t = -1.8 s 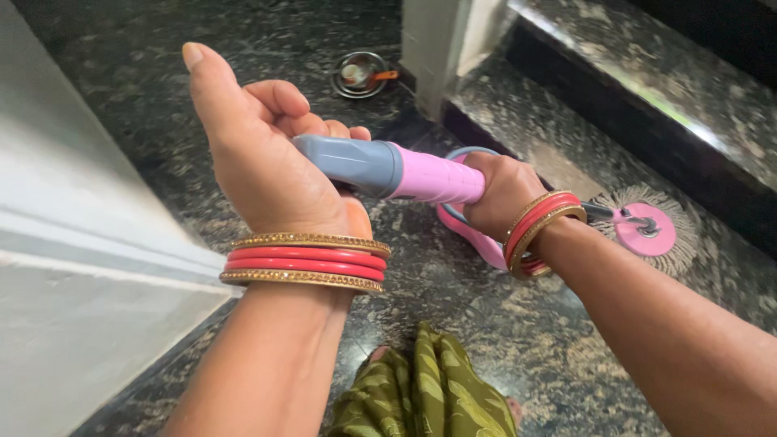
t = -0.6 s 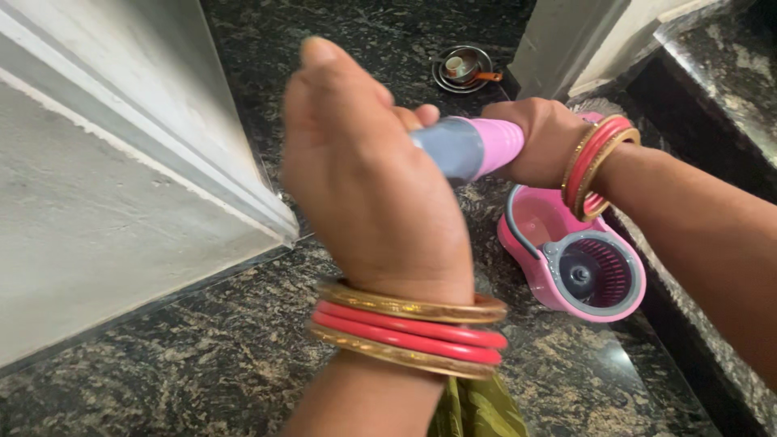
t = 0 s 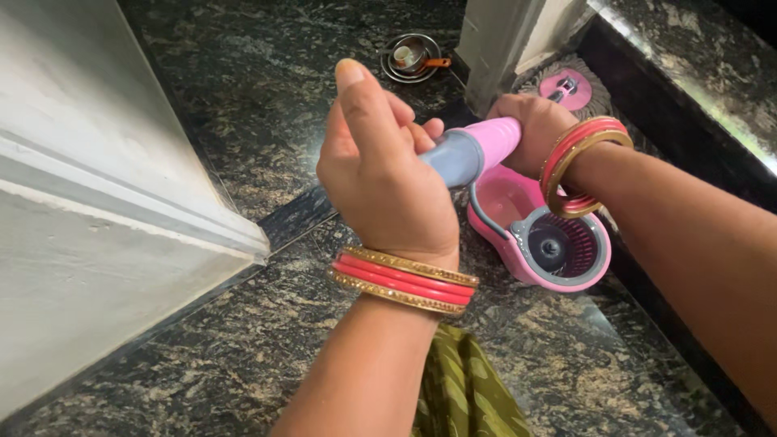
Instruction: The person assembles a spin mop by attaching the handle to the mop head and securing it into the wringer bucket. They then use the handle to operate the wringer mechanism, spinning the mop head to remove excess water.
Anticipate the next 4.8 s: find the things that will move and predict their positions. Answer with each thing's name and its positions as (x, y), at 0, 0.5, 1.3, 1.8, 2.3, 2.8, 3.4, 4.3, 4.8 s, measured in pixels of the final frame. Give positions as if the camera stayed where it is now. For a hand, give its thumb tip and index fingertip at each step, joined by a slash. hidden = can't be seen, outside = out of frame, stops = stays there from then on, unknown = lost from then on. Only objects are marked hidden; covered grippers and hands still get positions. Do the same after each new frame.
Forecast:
pink and grey spin mop: (498, 137) (492, 169) outside outside outside outside (556, 240) (356, 189) (428, 166)
left hand: (342, 70)/(404, 122) (235, 54)/(322, 103) (689, 126)/(710, 178) outside outside outside (335, 72)/(401, 132) outside/(100, 196) (120, 127)/(235, 160)
right hand: (487, 154)/(491, 126) (508, 179)/(503, 156) (725, 303)/(733, 286) outside outside outside (555, 239)/(554, 224) (385, 193)/(381, 169) (441, 170)/(438, 147)

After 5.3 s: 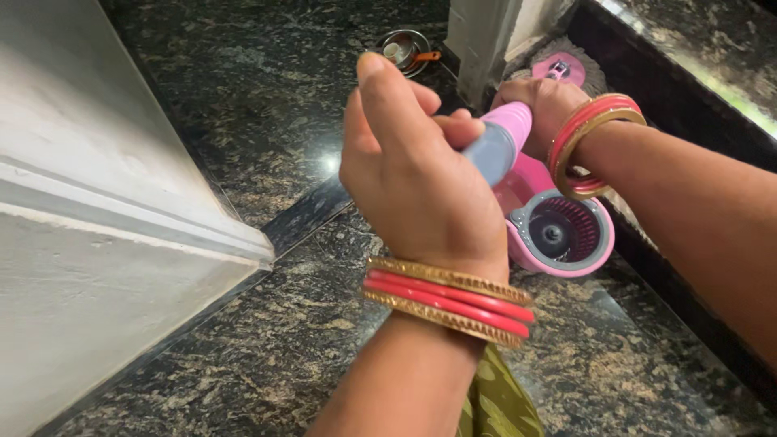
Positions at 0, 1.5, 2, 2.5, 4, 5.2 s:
pink and grey spin mop: (511, 124) (645, 225) outside outside (373, 176) (432, 157)
left hand: (365, 64)/(432, 109) (427, 47)/(467, 93) (711, 178)/(744, 213) outside (6, 79)/(127, 120) (75, 130)/(202, 160)
right hand: (500, 135)/(500, 116) (636, 258)/(641, 216) outside outside (427, 197)/(422, 173) (455, 155)/(453, 141)

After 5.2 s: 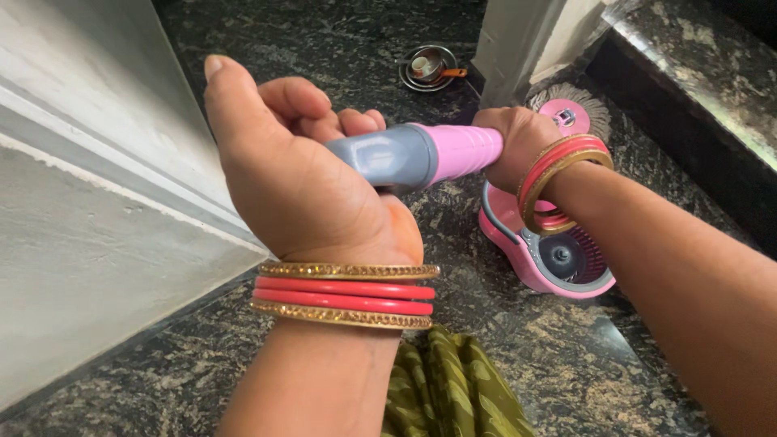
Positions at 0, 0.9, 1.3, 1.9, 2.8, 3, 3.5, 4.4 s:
pink and grey spin mop: (470, 148) (654, 213) (720, 268) outside outside outside (587, 240) (350, 166)
left hand: (202, 72)/(293, 112) (445, 30)/(532, 95) (557, 95)/(624, 150) outside outside outside (423, 51)/(467, 113) (32, 92)/(128, 139)
right hand: (482, 157)/(481, 144) (631, 235)/(629, 211) (691, 278)/(686, 265) outside outside (773, 379)/(774, 365) (587, 253)/(586, 239) (399, 174)/(394, 164)

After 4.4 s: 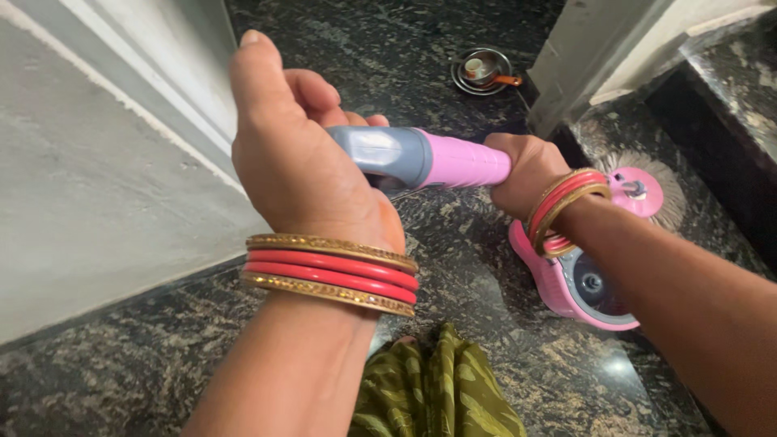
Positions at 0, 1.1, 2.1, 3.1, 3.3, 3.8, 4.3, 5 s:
pink and grey spin mop: (474, 163) (637, 153) (645, 201) outside outside outside outside (765, 304)
left hand: (237, 36)/(307, 101) (609, 57)/(628, 121) (527, 85)/(574, 144) outside outside outside outside (743, 60)/(747, 143)
right hand: (490, 176)/(486, 166) (604, 171)/(594, 143) (619, 218)/(618, 182) outside outside outside outside (704, 309)/(706, 297)

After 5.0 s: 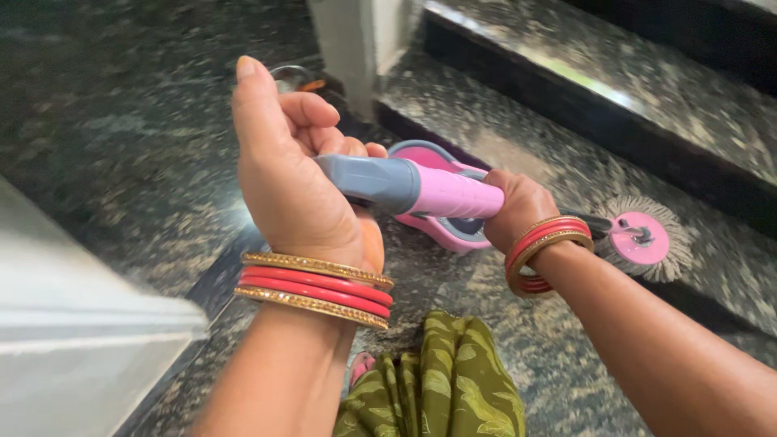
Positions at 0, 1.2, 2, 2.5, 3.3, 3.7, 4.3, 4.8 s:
pink and grey spin mop: (471, 198) (204, 213) (264, 194) (435, 195) (741, 253) (755, 273) (582, 215) (323, 212)
left hand: (230, 67)/(311, 116) outside outside (135, 112)/(230, 152) (648, 127)/(683, 176) (681, 136)/(707, 184) (425, 56)/(472, 120) outside/(56, 183)
right hand: (483, 209)/(481, 199) (267, 202)/(263, 187) (334, 195)/(320, 180) (462, 202)/(444, 188) (704, 267)/(691, 252) (714, 288)/(704, 273) (577, 234)/(562, 219) (361, 221)/(365, 204)

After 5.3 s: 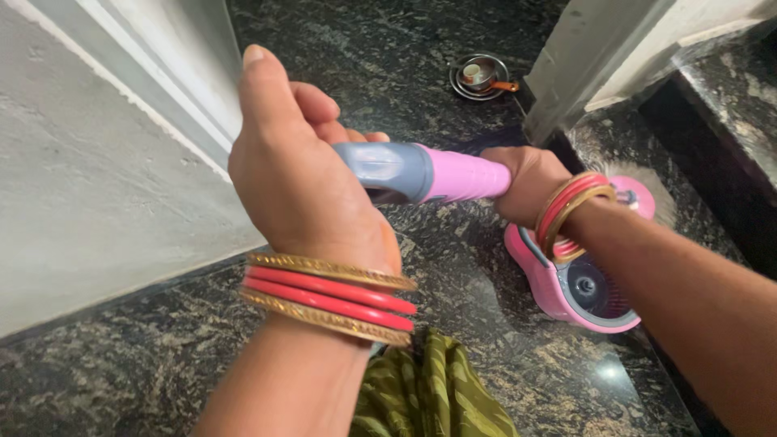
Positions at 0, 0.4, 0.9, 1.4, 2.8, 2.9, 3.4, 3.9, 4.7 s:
pink and grey spin mop: (474, 176) (520, 165) (649, 171) (679, 186) outside outside outside outside outside
left hand: (240, 56)/(314, 110) (343, 74)/(416, 125) (650, 89)/(664, 144) (676, 96)/(701, 149) outside outside outside outside outside
right hand: (491, 193)/(480, 178) (516, 178)/(508, 163) (598, 190)/(594, 162) (629, 196)/(631, 173) outside outside outside outside outside

